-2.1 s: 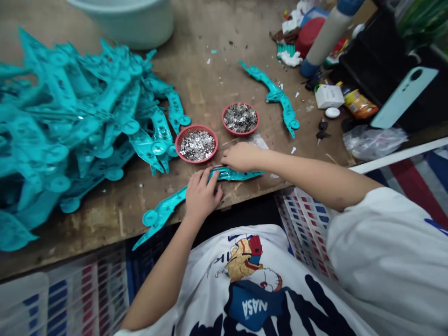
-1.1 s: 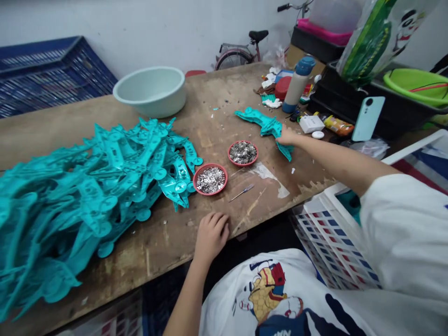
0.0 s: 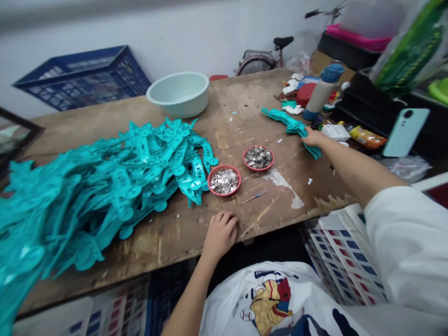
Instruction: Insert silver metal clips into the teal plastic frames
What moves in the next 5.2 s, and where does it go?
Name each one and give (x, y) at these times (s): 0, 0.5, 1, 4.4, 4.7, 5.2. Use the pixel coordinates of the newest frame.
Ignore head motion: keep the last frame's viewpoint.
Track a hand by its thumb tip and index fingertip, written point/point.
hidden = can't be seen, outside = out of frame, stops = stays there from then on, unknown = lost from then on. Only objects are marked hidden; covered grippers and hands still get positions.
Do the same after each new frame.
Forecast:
teal plastic frame: hidden hidden (150, 142) hidden (254, 219) (250, 218)
left hand: (232, 225)/(237, 221) (181, 195)/(184, 180) (150, 171)/(142, 157) unknown
right hand: (298, 139)/(303, 133) (271, 139)/(270, 121) (246, 190)/(241, 186) unknown

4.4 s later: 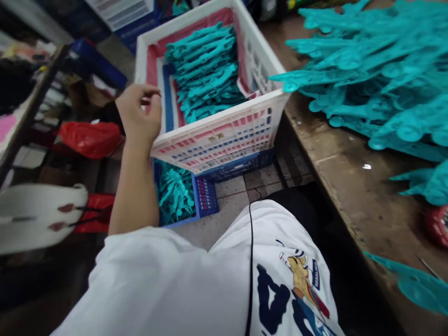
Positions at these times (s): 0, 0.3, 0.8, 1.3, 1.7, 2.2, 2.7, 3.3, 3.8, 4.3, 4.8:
teal plastic frame: hidden outside (402, 261) (404, 244) (404, 245) (398, 238) stops
left hand: (159, 105)/(162, 99) (332, 235)/(344, 253) (362, 251)/(394, 256) (384, 233)/(394, 232) (385, 232)/(397, 232) (381, 227)/(390, 225) (381, 227)/(391, 225) stops

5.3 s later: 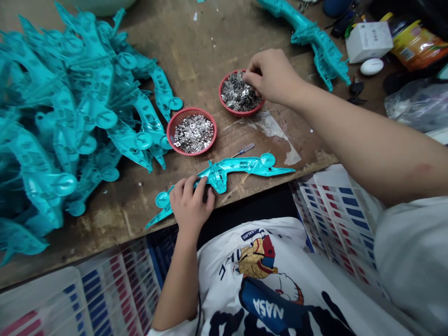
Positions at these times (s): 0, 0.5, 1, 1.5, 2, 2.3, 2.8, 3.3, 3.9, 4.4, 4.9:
teal plastic frame: (217, 174) (218, 174) (218, 174) (217, 174) (217, 174) (217, 174) (217, 174) (217, 174) (217, 174) (212, 171) (213, 157)
silver metal clip: hidden hidden hidden hidden hidden hidden hidden hidden hidden (228, 104) (235, 125)
left hand: (209, 187)/(207, 178) (209, 187)/(207, 178) (208, 188)/(207, 179) (208, 188)/(207, 179) (208, 188)/(207, 178) (208, 187)/(207, 179) (208, 189)/(207, 179) (209, 187)/(206, 179) (207, 188)/(206, 178) (206, 187)/(203, 176) (205, 169)/(203, 155)
right hand: (244, 78)/(245, 81) (250, 90)/(241, 82) (247, 89)/(240, 81) (247, 88)/(237, 83) (248, 87)/(237, 85) (249, 88)/(239, 87) (253, 85)/(238, 84) (251, 87)/(238, 88) (243, 95)/(238, 94) (236, 105)/(226, 102) (235, 128)/(235, 128)

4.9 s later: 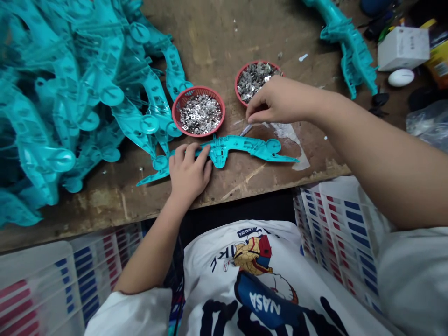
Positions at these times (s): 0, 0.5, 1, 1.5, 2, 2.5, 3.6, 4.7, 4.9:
teal plastic frame: (219, 150) (223, 137) (213, 138) (204, 139) (202, 141) (202, 143) (203, 173) (221, 174) (221, 174)
silver metal clip: (248, 120) (242, 125) (252, 133) (248, 135) (247, 135) (244, 135) hidden hidden hidden
silver metal clip: hidden hidden hidden hidden hidden hidden hidden (201, 100) (220, 107)
left hand: (209, 161)/(209, 147) (255, 166)/(256, 149) (253, 165)/(255, 149) (253, 165)/(257, 159) (251, 167)/(252, 165) (251, 166)/(255, 159) (192, 111)/(199, 105) (201, 102)/(200, 96) (224, 112)/(217, 104)
right hand: (247, 124)/(247, 123) (247, 125)/(239, 127) (252, 132)/(250, 134) (246, 134)/(244, 137) (243, 136)/(245, 138) (244, 137)/(244, 139) (236, 151)/(230, 147) (240, 116)/(220, 115) (231, 111)/(209, 102)

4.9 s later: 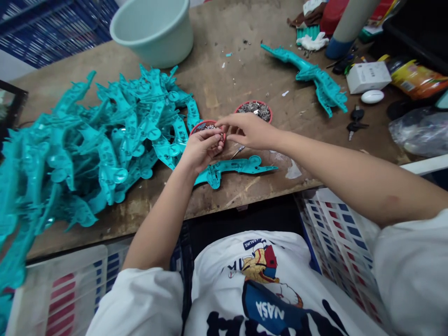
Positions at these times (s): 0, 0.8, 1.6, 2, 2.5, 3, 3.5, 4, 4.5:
teal plastic frame: (214, 172) (214, 172) (214, 177) (212, 178) (207, 178) stops
small metal screwdriver: (238, 151) (238, 151) hidden hidden (234, 157) (233, 170) (234, 169) (238, 147) (226, 155)
silver metal clip: (221, 134) (226, 146) (230, 167) (230, 167) hidden hidden hidden hidden hidden
left hand: (224, 137)/(220, 133) (229, 156)/(231, 150) (232, 184)/(235, 175) (232, 184)/(236, 174) (227, 182)/(230, 170) (227, 183)/(224, 167) (228, 182)/(231, 165) stops
right hand: (228, 137)/(213, 132) (229, 145)/(224, 147) (235, 168)/(233, 172) (235, 170)/(234, 172) (246, 152)/(243, 152) (243, 171)/(239, 170) (244, 168)/(242, 170) (243, 157)/(240, 158) (230, 167)/(226, 169)

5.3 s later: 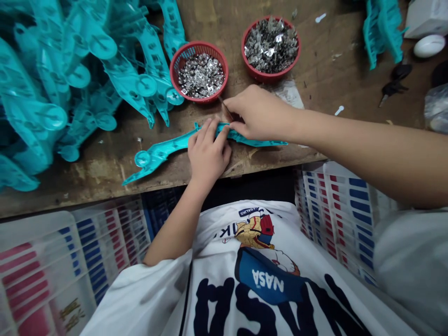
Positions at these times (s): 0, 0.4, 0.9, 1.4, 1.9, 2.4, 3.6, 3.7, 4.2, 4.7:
teal plastic frame: (202, 135) (202, 136) (201, 134) (202, 132) outside outside outside stops
small metal screwdriver: (226, 109) (239, 106) (242, 107) (246, 109) (249, 111) stops
left hand: (224, 145)/(231, 127) (224, 143)/(227, 128) (224, 141)/(226, 127) (218, 142)/(222, 128) (203, 178)/(209, 182) (197, 161)/(202, 156) (195, 162)/(200, 156) stops
right hand: (231, 125)/(225, 123) (253, 111)/(248, 110) (236, 128)/(233, 128) (235, 140)/(226, 124) outside outside (366, 11)/outside (361, 17)/outside (349, 33)/outside (356, 34)/outside

